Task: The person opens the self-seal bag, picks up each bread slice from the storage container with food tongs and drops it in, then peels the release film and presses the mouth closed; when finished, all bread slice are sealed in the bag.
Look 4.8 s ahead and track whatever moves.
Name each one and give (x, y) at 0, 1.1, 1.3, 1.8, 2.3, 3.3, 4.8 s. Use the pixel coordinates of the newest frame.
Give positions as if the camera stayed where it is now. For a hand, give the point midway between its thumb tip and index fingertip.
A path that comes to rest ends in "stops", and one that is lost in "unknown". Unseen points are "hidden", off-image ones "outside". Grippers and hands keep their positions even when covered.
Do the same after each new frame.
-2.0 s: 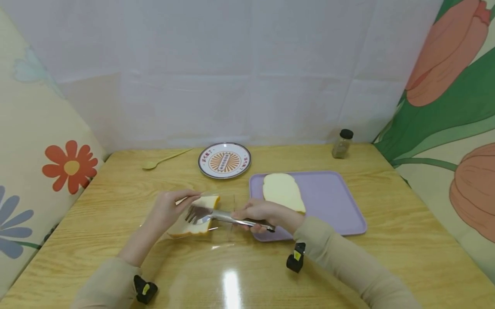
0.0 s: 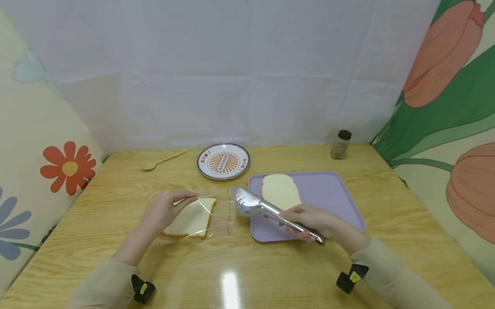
metal food tongs: (275, 214) (330, 239) (325, 244) (316, 244) (313, 239) (311, 224) (305, 215)
right hand: (264, 219) (315, 249) (311, 253) (301, 253) (298, 249) (293, 230) (291, 222)

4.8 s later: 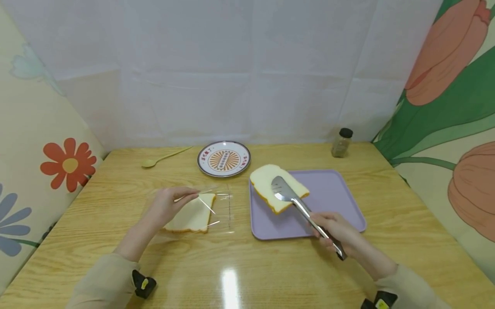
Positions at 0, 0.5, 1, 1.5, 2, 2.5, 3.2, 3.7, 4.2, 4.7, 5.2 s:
metal food tongs: (306, 213) (292, 213) (280, 213) (278, 217) (275, 217) (276, 212) (266, 213) stops
white bread slice: (278, 187) (258, 196) (243, 203) (238, 212) (235, 213) (235, 211) (228, 212) (225, 213) (222, 210) stops
clear self-seal plastic bag: (191, 212) (191, 212) (190, 213) (187, 214) (183, 214) (185, 214) (181, 215) stops
right hand: (291, 220) (282, 221) (270, 219) (266, 221) (265, 222) (265, 215) (257, 217) (256, 216) stops

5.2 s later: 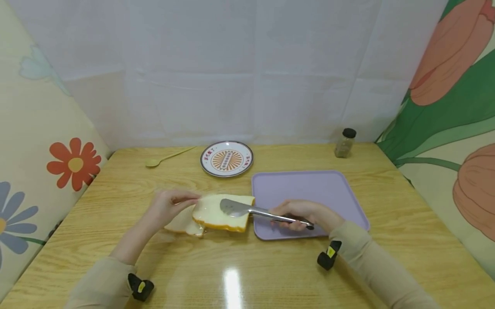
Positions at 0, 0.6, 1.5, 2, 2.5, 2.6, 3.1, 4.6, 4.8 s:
metal food tongs: (265, 214) (261, 214) (258, 215) (255, 216) (254, 215) (253, 215) (251, 215) (258, 212) (260, 212)
white bread slice: (184, 217) (182, 219) (178, 221) (177, 224) (177, 224) (177, 224) (175, 222) (177, 219) (178, 217)
white bread slice: (224, 211) (220, 213) (217, 215) (212, 218) (212, 218) (211, 217) (208, 215) (209, 209) (212, 207)
clear self-seal plastic bag: (183, 215) (179, 216) (174, 217) (174, 218) (174, 219) (174, 219) (171, 217) (175, 215) (177, 213)
right hand: (256, 218) (252, 217) (249, 217) (246, 219) (245, 218) (244, 218) (243, 219) (248, 216) (249, 217)

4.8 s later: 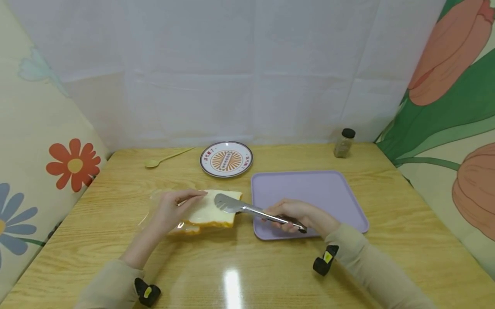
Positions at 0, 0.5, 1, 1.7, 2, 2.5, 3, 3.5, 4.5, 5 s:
white bread slice: (211, 208) (207, 214) (211, 214) (207, 212) (206, 214) (204, 216) (202, 210) (204, 213) (200, 215) (199, 213)

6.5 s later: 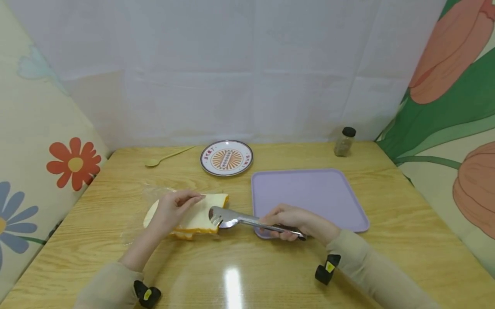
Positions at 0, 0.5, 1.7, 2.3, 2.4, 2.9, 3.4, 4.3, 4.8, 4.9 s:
metal food tongs: (255, 222) (259, 221) (346, 194) (391, 194) (392, 194) (397, 199) (397, 201) stops
white bread slice: (171, 220) (173, 219) (181, 216) stops
clear self-seal plastic bag: (169, 214) (172, 213) (180, 212) stops
right hand: (246, 226) (251, 226) (331, 201) (374, 200) (377, 200) (384, 203) unknown

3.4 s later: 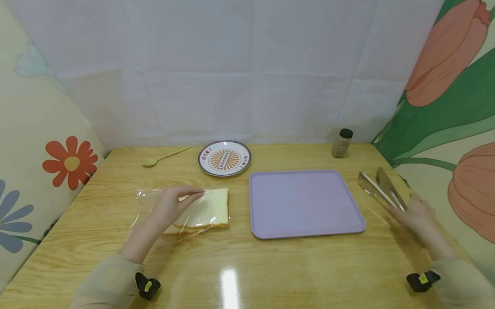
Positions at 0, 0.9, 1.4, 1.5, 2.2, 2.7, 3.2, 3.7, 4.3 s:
white bread slice: (179, 216) (178, 217) (178, 217) (178, 217) (176, 217) (178, 217) (179, 216) (188, 214) (215, 194)
white bread slice: (201, 209) (202, 208) (202, 208) (202, 207) (203, 208) (203, 207) (203, 208) (209, 191) (221, 174)
clear self-seal plastic bag: (179, 212) (180, 213) (180, 213) (180, 212) (181, 212) (182, 211) (183, 211) (193, 208) (217, 193)
left hand: (188, 192) (190, 192) (191, 194) (191, 194) (185, 180) (192, 183) (193, 186) (181, 169) (169, 161)

